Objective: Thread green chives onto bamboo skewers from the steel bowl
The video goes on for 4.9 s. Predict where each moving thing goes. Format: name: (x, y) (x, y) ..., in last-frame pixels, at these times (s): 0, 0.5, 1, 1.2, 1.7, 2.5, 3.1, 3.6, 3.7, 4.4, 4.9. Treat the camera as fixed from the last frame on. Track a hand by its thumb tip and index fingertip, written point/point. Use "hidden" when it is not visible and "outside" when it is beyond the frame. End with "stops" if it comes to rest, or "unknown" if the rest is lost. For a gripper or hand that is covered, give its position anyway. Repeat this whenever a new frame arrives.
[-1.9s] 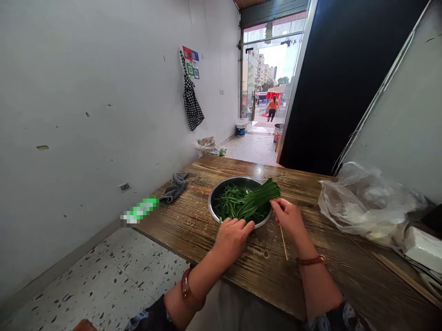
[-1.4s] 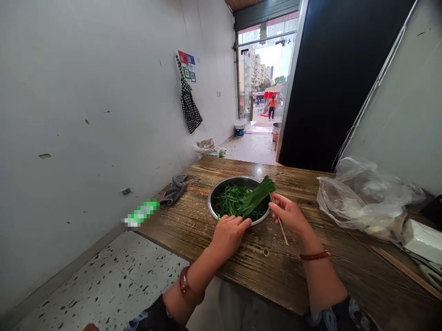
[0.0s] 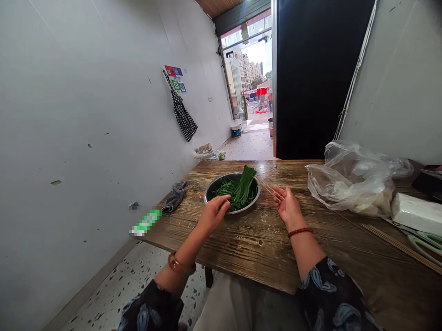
thin bamboo skewer: hidden hidden hidden hidden hidden hidden (326, 212) (232, 190) (231, 189) (239, 186) (238, 186)
left hand: (230, 204)/(233, 198) (230, 187)/(231, 182) unknown
right hand: (288, 186)/(275, 189) (301, 183)/(287, 183) (296, 183)/(284, 186) (293, 185)/(288, 186) (328, 212)/(333, 206) (320, 218)/(325, 221) (320, 211)/(324, 210) (229, 190)/(232, 191) (229, 189)/(232, 189) (237, 184)/(237, 185) (236, 184)/(236, 185)

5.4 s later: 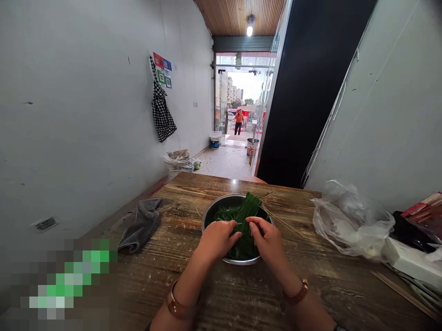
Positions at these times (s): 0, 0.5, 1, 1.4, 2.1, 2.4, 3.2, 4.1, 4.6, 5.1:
thin bamboo skewer: (250, 222) (255, 223) (252, 224) (252, 225) (252, 226) (250, 226) (251, 225) (254, 227) (254, 226) (275, 228)
left hand: (240, 234)/(237, 228) (223, 206)/(227, 202) (235, 229)/(242, 224) (234, 218)/(238, 219) (247, 226)/(248, 223) (245, 222)/(246, 222) (245, 223)/(247, 224) (247, 225)/(250, 229) (245, 224)/(249, 226) (241, 229)/(243, 229)
right hand: (251, 223)/(246, 221) (256, 223)/(250, 221) (253, 225)/(248, 222) (252, 227)/(247, 225) (251, 228)/(247, 225) (251, 228)/(245, 225) (251, 228)/(245, 226) (251, 225)/(249, 231) (252, 228)/(247, 227) (274, 215)/(271, 214)

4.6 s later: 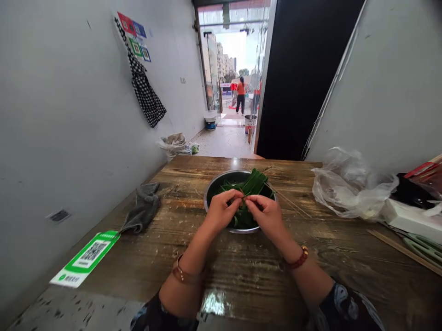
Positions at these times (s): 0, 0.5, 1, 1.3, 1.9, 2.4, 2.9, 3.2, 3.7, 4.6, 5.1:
thin bamboo skewer: (249, 200) (271, 200) (271, 197) (267, 204) (258, 196) (245, 204) stops
left hand: (240, 200)/(244, 200) (237, 204)/(239, 205) (239, 216)/(241, 215) (234, 203)/(237, 207) (227, 196)/(232, 191) (233, 196)/(235, 198) stops
right hand: (247, 202)/(242, 202) (269, 188)/(266, 187) (270, 186)/(268, 186) (264, 190)/(260, 189) (255, 194)/(252, 193) (245, 206)/(240, 207) stops

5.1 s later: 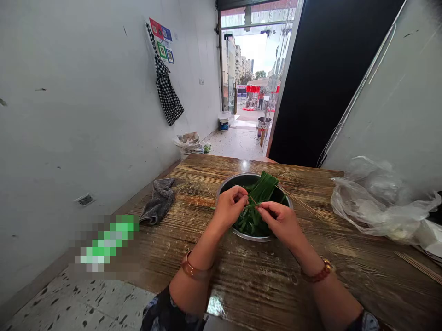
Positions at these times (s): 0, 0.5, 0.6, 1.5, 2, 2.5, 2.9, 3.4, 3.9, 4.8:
thin bamboo skewer: (259, 207) (259, 207) (259, 207) (259, 207) (259, 207) (260, 207) (268, 214) (270, 210) (299, 200) (279, 200)
handful of loose green chives: (249, 219) (249, 219) (249, 219) (249, 219) (249, 219) (249, 219) (249, 219) (249, 219) (249, 219) (245, 202)
left hand: (247, 197)/(248, 198) (248, 198)/(248, 199) (247, 198)/(248, 198) (248, 198)/(248, 197) (248, 200)/(249, 200) (251, 201)/(255, 203) (257, 208)/(263, 201) (258, 207)/(263, 205) (241, 192)/(245, 186) (235, 195)/(241, 188)
right hand: (259, 210)/(254, 210) (259, 210)/(254, 210) (259, 209)/(254, 210) (259, 210)/(254, 211) (260, 210)/(254, 210) (260, 208)/(256, 210) (262, 205)/(261, 208) (264, 205)/(263, 194) (296, 190)/(298, 189) (277, 196)/(274, 195)

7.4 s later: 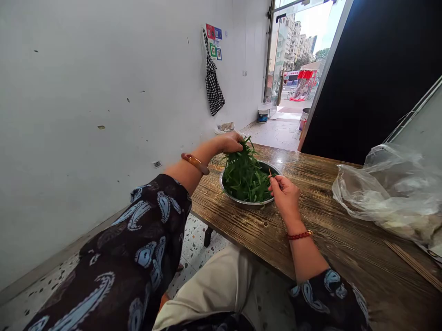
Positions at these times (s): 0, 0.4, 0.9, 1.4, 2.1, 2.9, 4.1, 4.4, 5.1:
thin bamboo skewer: (272, 182) (273, 182) (278, 180) (282, 182) (276, 176) (271, 190) (263, 169) (265, 163) (266, 168)
handful of loose green chives: (241, 165) (246, 177) (247, 176) (247, 176) (244, 170) (242, 170) (242, 149) (247, 154) (245, 155)
left hand: (240, 150)/(245, 151) (246, 163)/(253, 157) (255, 207)/(257, 204) (246, 189)/(248, 187) (242, 168)/(245, 168) (245, 180)/(250, 180) (245, 153)/(247, 150) (246, 160)/(251, 157) (256, 163)/(263, 159)
right hand: (271, 179)/(268, 181) (271, 178)/(269, 180) (278, 176)/(274, 176) (282, 174)/(279, 177) (276, 176)/(273, 178) (266, 192)/(267, 192) (262, 163)/(262, 166) (263, 162)/(262, 164) (264, 168)/(263, 168)

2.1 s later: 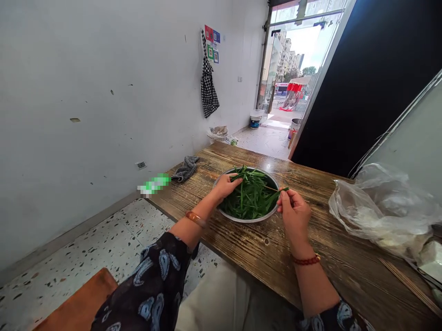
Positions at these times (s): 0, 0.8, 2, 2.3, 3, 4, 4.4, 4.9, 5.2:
thin bamboo skewer: (281, 192) (276, 207) (269, 184) (270, 178) (271, 183) (260, 186) stops
handful of loose green chives: (247, 184) (245, 183) (247, 161) (251, 166) stops
left hand: (243, 180)/(245, 180) (246, 193)/(250, 193) (249, 165)/(250, 162) (249, 172)/(254, 169) (261, 177)/(268, 173) (253, 177)/(255, 180) stops
right hand: (283, 192)/(278, 194) (271, 210)/(271, 208) (268, 178)/(266, 180) (269, 177)/(267, 178) (269, 182)/(267, 182) (258, 188)/(255, 185) (259, 188)/(256, 183) stops

